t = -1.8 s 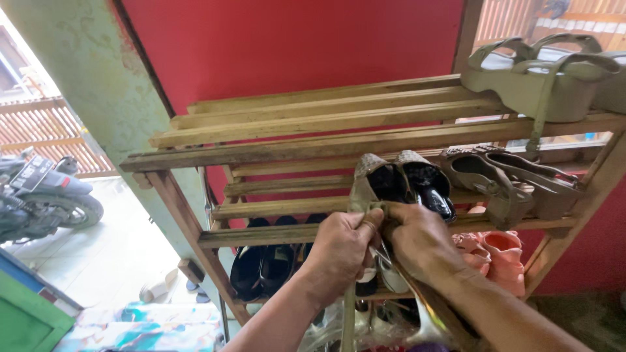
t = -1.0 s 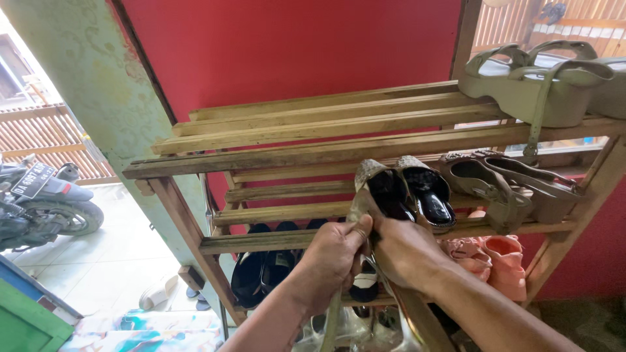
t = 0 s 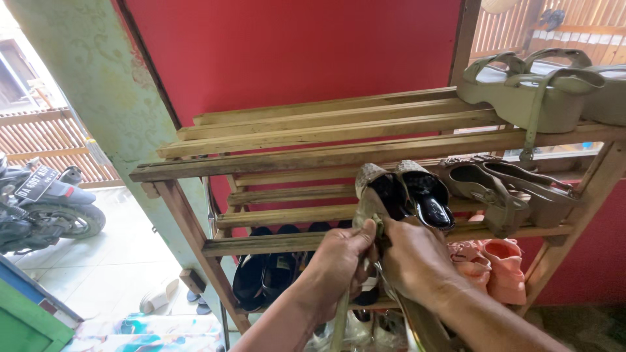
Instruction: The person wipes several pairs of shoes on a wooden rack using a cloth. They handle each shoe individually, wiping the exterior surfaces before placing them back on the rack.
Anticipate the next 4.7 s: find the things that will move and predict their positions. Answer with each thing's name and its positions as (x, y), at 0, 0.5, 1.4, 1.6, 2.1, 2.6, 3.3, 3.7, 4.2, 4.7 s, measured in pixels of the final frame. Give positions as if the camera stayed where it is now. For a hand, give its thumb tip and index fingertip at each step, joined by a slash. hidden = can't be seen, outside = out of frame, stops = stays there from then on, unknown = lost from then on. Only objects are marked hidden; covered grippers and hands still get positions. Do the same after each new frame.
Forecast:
beige pointed slingback shoe: (385, 270) (365, 262) (395, 280) (389, 272) (384, 261) (391, 255) (334, 267) (351, 273) (354, 275) (363, 270)
olive green cloth: (378, 229) (361, 255) (385, 224) (379, 221) (390, 212) hidden hidden (346, 231) (349, 236) (356, 229)
left hand: (366, 221)/(370, 254) (335, 209)/(344, 238) (374, 218)/(387, 247) (373, 219)/(381, 254) (367, 206)/(377, 246) (352, 230)/(373, 275) (307, 214)/(346, 233) (321, 216)/(362, 232) (322, 215)/(364, 234) (331, 215)/(374, 231)
right hand: (385, 251)/(378, 235) (395, 267)/(361, 227) (388, 249)/(380, 235) (390, 256)/(377, 234) (379, 229)/(366, 211) (368, 223)/(364, 207) (356, 270)/(333, 242) (369, 255)/(357, 246) (359, 250)/(355, 252) (371, 241)/(363, 240)

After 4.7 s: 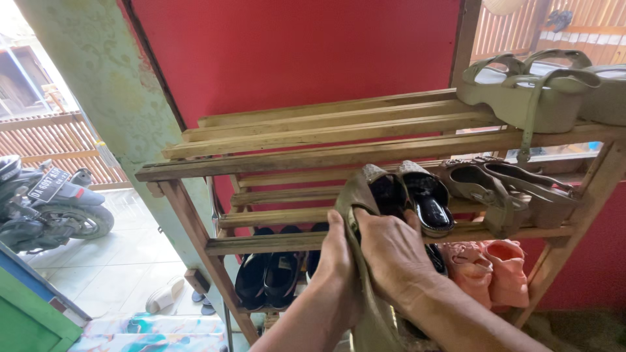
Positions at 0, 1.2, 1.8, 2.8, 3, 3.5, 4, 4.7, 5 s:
beige pointed slingback shoe: (362, 266) (356, 271) (366, 267) (341, 253) (330, 249) (355, 261) (341, 248) (340, 187) (336, 190)
olive green cloth: (354, 225) (351, 242) (358, 229) (372, 302) (430, 291) (456, 342) (387, 317) (349, 255) (345, 240)
left hand: (330, 212)/(373, 228) (330, 225)/(368, 235) (339, 224)/(382, 236) (304, 218)/(333, 230) (294, 217)/(338, 225) (313, 229)/(356, 229) (302, 219)/(339, 222) (331, 218)/(339, 213) (331, 210)/(338, 202)
right hand: (369, 237)/(361, 236) (388, 259)/(358, 248) (378, 233)/(359, 221) (412, 316)/(388, 312) (440, 279)/(441, 289) (430, 315)/(413, 317) (366, 283)/(359, 302) (342, 213)/(337, 217) (346, 205)/(343, 218)

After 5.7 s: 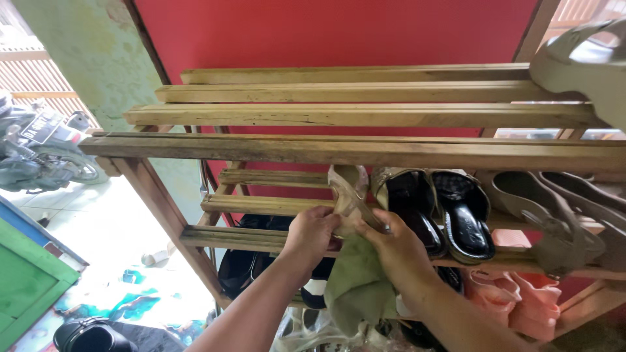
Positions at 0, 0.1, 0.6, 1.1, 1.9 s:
olive green cloth: (357, 284) (358, 295) outside outside outside
left hand: (339, 217)/(345, 216) (328, 212)/(331, 218) (325, 291)/(302, 268) outside outside
right hand: (356, 221)/(364, 212) (362, 229)/(375, 227) (376, 303)/(378, 319) outside outside

